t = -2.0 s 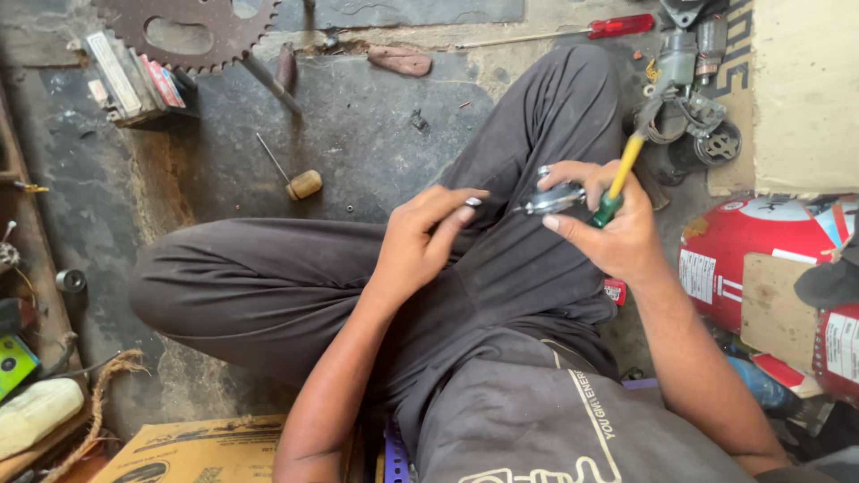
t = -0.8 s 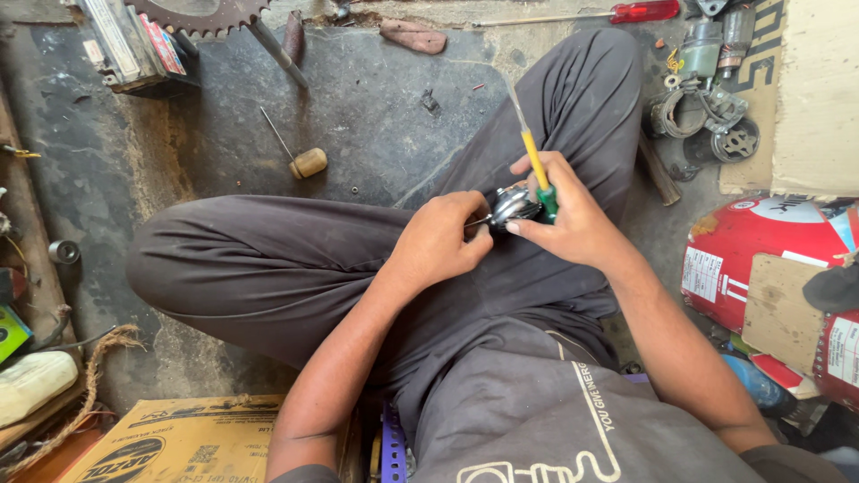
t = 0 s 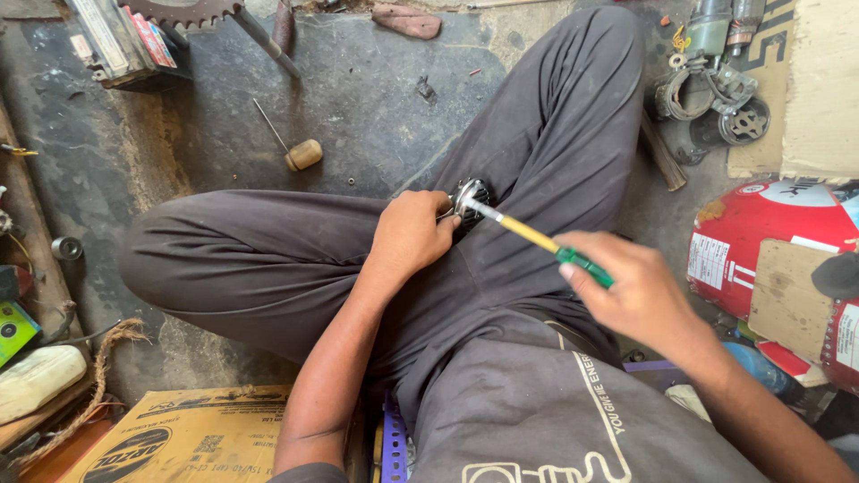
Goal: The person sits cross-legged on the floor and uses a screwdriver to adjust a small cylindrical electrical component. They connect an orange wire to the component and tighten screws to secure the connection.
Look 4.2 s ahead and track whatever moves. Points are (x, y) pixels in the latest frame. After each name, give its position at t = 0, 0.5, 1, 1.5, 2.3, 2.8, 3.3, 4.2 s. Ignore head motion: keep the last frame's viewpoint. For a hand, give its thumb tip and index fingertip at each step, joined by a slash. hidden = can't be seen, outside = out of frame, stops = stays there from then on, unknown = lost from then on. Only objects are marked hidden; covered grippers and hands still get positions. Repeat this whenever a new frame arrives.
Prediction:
round black and chrome horn: (468, 199) (469, 195) (468, 193) (470, 192) (474, 188) (477, 189) (483, 188) (497, 187)
green and yellow screwdriver: (534, 237) (523, 249) (527, 244) (528, 243) (538, 243) (536, 242) (535, 243) (596, 166)
left hand: (457, 219)/(448, 214) (455, 214)/(443, 210) (457, 215)/(444, 211) (461, 213)/(448, 211) (472, 213)/(449, 208) (474, 213)/(450, 209) (474, 212)/(456, 209) (489, 208)/(472, 203)
right hand: (568, 267)/(566, 240) (550, 274)/(546, 251) (562, 277)/(550, 255) (566, 279)/(546, 255) (576, 280)/(550, 254) (570, 278)/(551, 251) (580, 286)/(551, 252) (616, 199)/(610, 169)

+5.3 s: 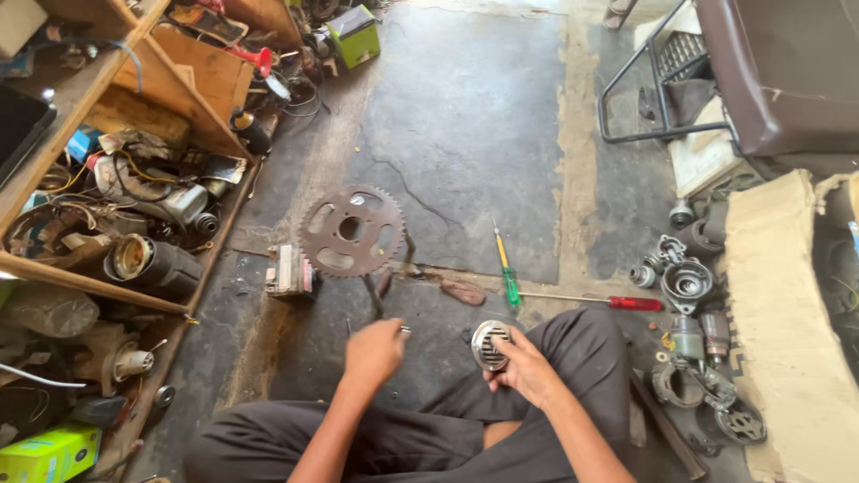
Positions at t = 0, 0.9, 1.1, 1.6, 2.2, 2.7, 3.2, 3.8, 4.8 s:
round black and chrome horn: (491, 345) (368, 375) (364, 375) (374, 376) (379, 382) (391, 384) (393, 384) (387, 389) (388, 394)
small open-ended wrench: (403, 330) (269, 340) stops
left hand: (407, 334)/(399, 326) (361, 345)/(386, 338) (363, 352)/(384, 342) (374, 356)/(384, 348) (378, 346)/(403, 350) (371, 339)/(402, 348) (374, 340)/(405, 350) (381, 342)/(409, 357) (381, 345)/(413, 363)
right hand: (495, 336)/(486, 331) (376, 392)/(381, 379) (373, 393)/(382, 388) (396, 396)/(399, 391) (388, 397)/(387, 383) (401, 396)/(401, 382) (388, 400)/(388, 389) (389, 401)/(389, 387) (387, 405)/(393, 396)

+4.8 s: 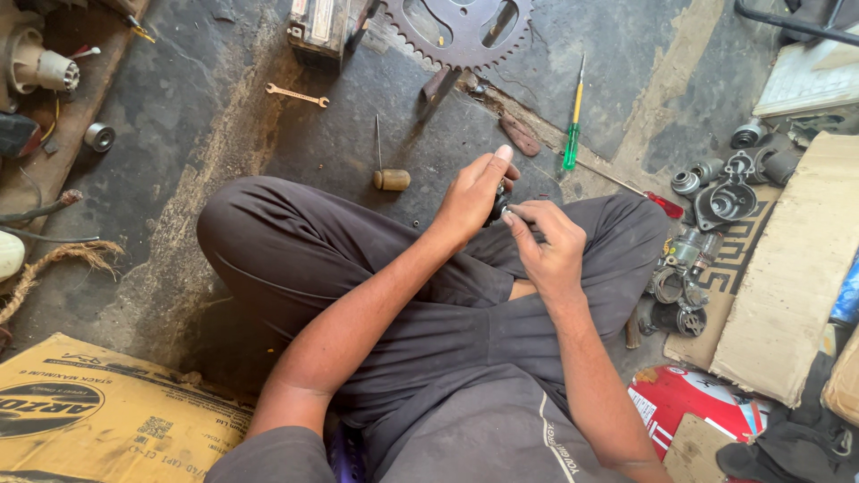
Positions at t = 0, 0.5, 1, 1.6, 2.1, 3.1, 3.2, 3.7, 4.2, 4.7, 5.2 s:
round black and chrome horn: (497, 203) (497, 203) (503, 197) (503, 196) (498, 195) (515, 205) (512, 204) (509, 212) (507, 218) (510, 219) (515, 216)
left hand: (503, 152)/(512, 179) (504, 154)/(512, 179) (529, 177)/(518, 177) (531, 188)/(515, 186) (520, 210)/(518, 166) (538, 210)/(518, 198) (534, 208)/(517, 197) (524, 200)/(516, 200) stops
right hand: (507, 213)/(515, 208) (509, 208)/(516, 218) (517, 216)/(501, 231) (508, 222)/(496, 231) (512, 208)/(494, 220) (531, 215)/(518, 220) (525, 219)/(517, 215) (523, 216)/(522, 211) (520, 222)/(524, 211) stops

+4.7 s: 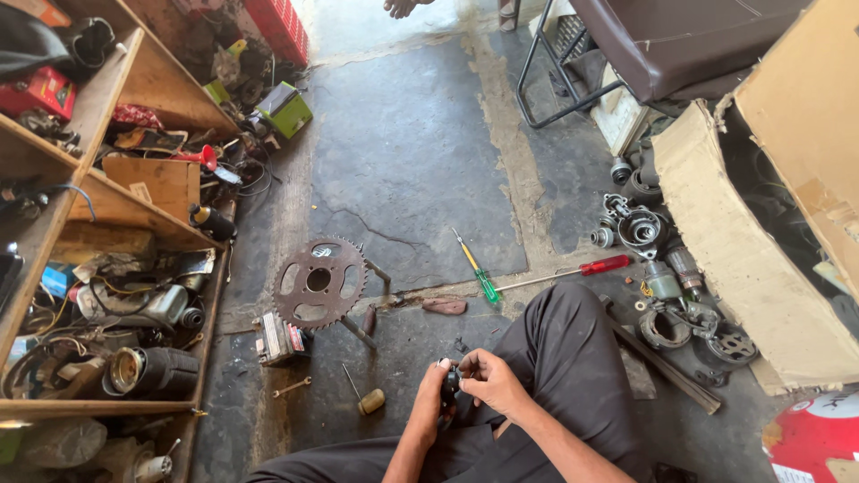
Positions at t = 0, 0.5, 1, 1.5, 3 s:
round black and chrome horn: (451, 385) (453, 380) (431, 373) (398, 354) (418, 360)
left hand: (441, 363)/(456, 369) (445, 361)/(456, 365) (417, 354)/(434, 345) (390, 352)/(393, 330) (407, 351)/(419, 344)
right hand: (459, 382)/(460, 368) (461, 381)/(460, 367) (451, 323)/(445, 313) (416, 338)/(415, 337) (420, 373)/(406, 338)

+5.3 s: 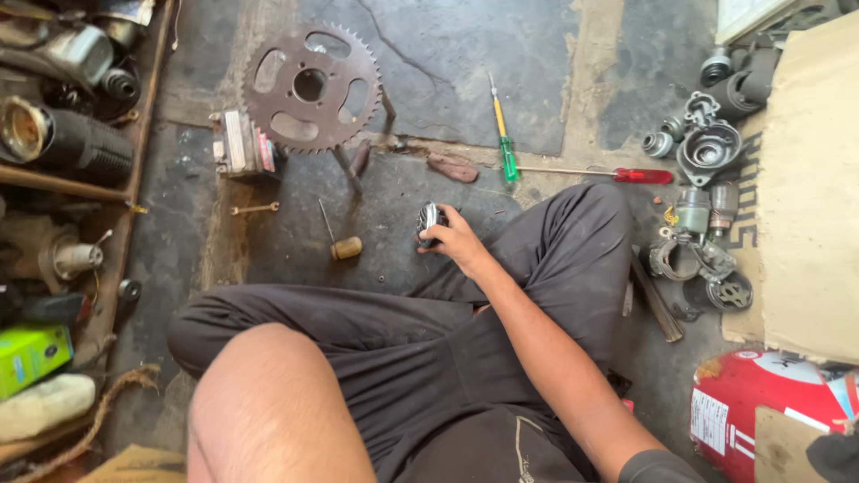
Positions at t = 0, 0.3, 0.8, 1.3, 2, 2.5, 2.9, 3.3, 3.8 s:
round black and chrome horn: (431, 224) (431, 225) (439, 223) (422, 228) (384, 238) (378, 243) (387, 243) (390, 246) (398, 244)
right hand: (422, 228)/(424, 204) (420, 228)/(423, 204) (420, 227)/(426, 198) (421, 231)/(418, 207) (394, 245)/(390, 230) (389, 252)/(382, 234) (391, 252)/(397, 244) (400, 252)/(404, 253) (420, 262)/(418, 269)

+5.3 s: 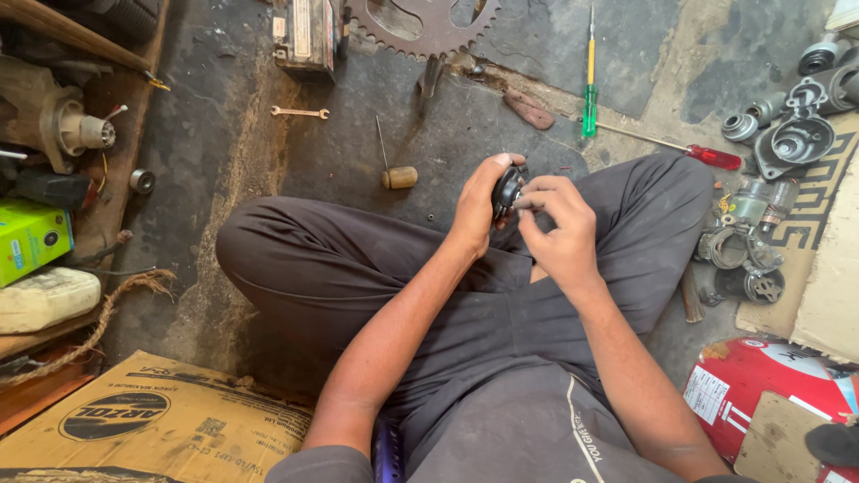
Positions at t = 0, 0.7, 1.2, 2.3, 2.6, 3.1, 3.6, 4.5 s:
round black and chrome horn: (509, 190) (503, 189) (504, 187) (505, 190) (508, 194) (509, 192) (512, 190) (492, 170)
left hand: (499, 159)/(521, 161) (492, 155)/(519, 160) (490, 154)/(521, 160) (495, 156)/(522, 165) (502, 160)/(525, 168) (505, 161)/(526, 170) (505, 158)/(525, 165) (479, 144)/(501, 140)
right hand: (524, 208)/(525, 199) (522, 204)/(520, 188) (529, 198)/(522, 187) (521, 199)/(527, 187) (523, 197)/(534, 202) (526, 190)/(538, 202) (529, 201)/(534, 197) (689, 82)/(690, 84)

